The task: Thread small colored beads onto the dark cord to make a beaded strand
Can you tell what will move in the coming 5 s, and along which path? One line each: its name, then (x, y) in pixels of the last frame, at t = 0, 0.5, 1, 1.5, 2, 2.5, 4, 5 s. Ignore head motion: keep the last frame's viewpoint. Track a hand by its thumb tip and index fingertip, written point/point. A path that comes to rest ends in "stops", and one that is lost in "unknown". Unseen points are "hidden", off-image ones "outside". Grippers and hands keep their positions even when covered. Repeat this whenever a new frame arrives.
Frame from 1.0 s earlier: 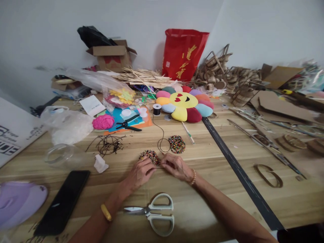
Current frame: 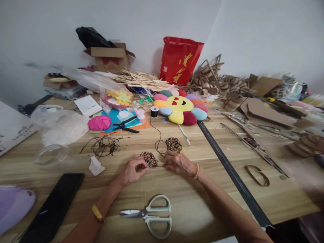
short dark cord: (157, 167) (151, 169) (152, 166) (152, 168) (152, 169) (151, 169) (142, 170) (142, 171)
left hand: (147, 167)/(146, 171) (147, 168)/(146, 171) (148, 165)/(146, 168) (146, 167)/(146, 169) (149, 172)/(150, 171) (145, 170)/(146, 173) (140, 171)/(140, 173) (141, 173)/(139, 175)
right hand: (167, 166)/(165, 165) (156, 172)/(154, 173) (156, 168)/(156, 167) (157, 169)/(158, 171) (156, 170)/(155, 171) (159, 168)/(159, 168) (145, 170)/(143, 172) (144, 173)/(143, 174)

